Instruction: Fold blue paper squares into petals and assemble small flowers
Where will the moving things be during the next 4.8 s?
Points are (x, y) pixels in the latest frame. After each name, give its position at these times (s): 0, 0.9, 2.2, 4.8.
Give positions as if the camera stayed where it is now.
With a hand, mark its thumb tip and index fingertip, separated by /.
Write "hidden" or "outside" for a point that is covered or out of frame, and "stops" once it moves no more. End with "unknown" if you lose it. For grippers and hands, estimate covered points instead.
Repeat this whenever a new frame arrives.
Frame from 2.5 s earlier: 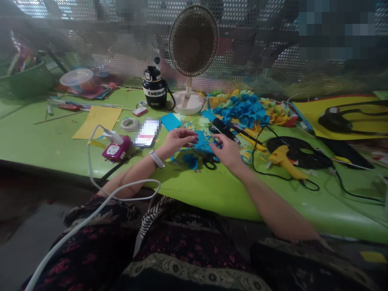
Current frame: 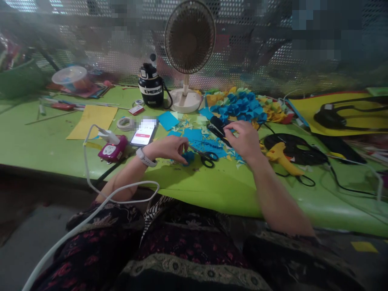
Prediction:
small blue paper flower: (189, 156) (189, 155) (193, 163) (184, 155)
left hand: (186, 164)/(185, 154) (178, 162)/(180, 159) (189, 169)/(188, 168) (184, 161)/(178, 157)
right hand: (226, 129)/(223, 131) (201, 152)/(201, 152) (199, 169)/(197, 169) unknown

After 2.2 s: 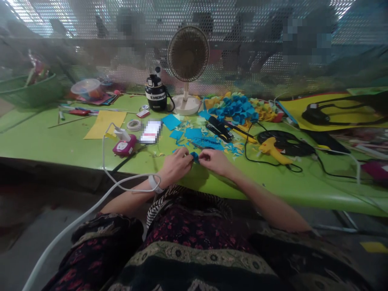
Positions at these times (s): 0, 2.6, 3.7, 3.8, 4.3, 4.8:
yellow hot glue gun: (272, 150) hidden (207, 163) stops
small blue paper flower: (195, 156) (187, 149) stops
left hand: (191, 161)/(190, 161) (187, 154)/(182, 152) (189, 157)/(183, 156) stops

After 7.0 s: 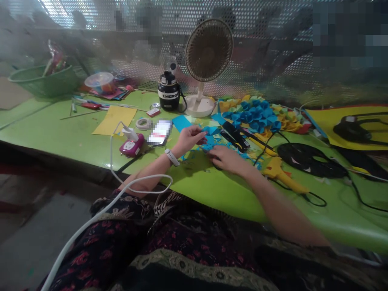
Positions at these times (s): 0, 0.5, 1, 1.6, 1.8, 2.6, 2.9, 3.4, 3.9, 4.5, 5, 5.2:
small blue paper flower: (208, 133) (208, 133) (208, 132) (210, 140) (211, 142) (212, 140) (212, 140) (212, 142) (213, 143) stops
left hand: (208, 132)/(204, 134) (208, 131)/(203, 134) (207, 131)/(202, 133) (208, 141)/(205, 139) (209, 146)/(206, 143) (210, 143)/(204, 140) (209, 143)/(204, 139) (211, 143)/(205, 140) (212, 145)/(209, 144) (213, 146)/(210, 145) stops
right hand: (212, 159)/(208, 158) (212, 158)/(209, 157) (211, 154)/(209, 152) (214, 150)/(212, 152) (214, 150)/(212, 152) (213, 148)/(212, 147) (214, 149)/(212, 146) (217, 147)/(213, 147) (219, 145)/(217, 146) stops

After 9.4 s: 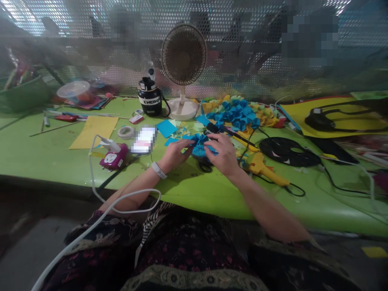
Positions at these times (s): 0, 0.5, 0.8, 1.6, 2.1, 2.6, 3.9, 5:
left hand: (192, 147)/(196, 144) (189, 147)/(194, 142) (189, 144)/(192, 145) (187, 141)/(188, 143) (189, 143)/(184, 149) (192, 148)/(190, 153) (190, 147)/(191, 150) (175, 136)/(174, 136)
right hand: (205, 145)/(203, 146) (210, 142)/(208, 141) (207, 145)/(205, 146) (204, 146)/(203, 148) (203, 147)/(202, 148) (200, 148)/(200, 150) (203, 150)/(202, 148) (236, 136)/(233, 136)

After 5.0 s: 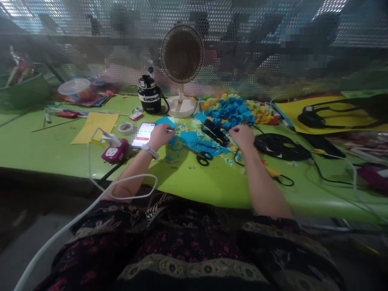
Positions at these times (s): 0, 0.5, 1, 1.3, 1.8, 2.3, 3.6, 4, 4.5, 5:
blue paper square: (189, 137) (189, 137) (189, 137) (189, 137) (189, 137) (189, 137) (189, 134) (191, 131) (186, 130) (193, 130)
blue paper square: hidden hidden hidden hidden hidden hidden hidden hidden (208, 123) (201, 127)
left hand: (174, 132)/(172, 132) (172, 131)/(170, 125) (169, 129)/(170, 130) (168, 129)/(170, 131) (169, 126)/(170, 127) (187, 139)/(185, 130) (184, 128)/(184, 130) (186, 125)/(184, 126) (181, 124)/(181, 126) (193, 123)/(193, 127)
right hand: (232, 132)/(229, 133) (229, 132)/(228, 133) (215, 133)/(213, 135) (218, 130)/(215, 132) (217, 131)/(215, 133) (211, 135)/(209, 138) (210, 137)/(208, 140) (207, 137)/(205, 135) (213, 127)/(214, 132) (205, 132)/(205, 136)

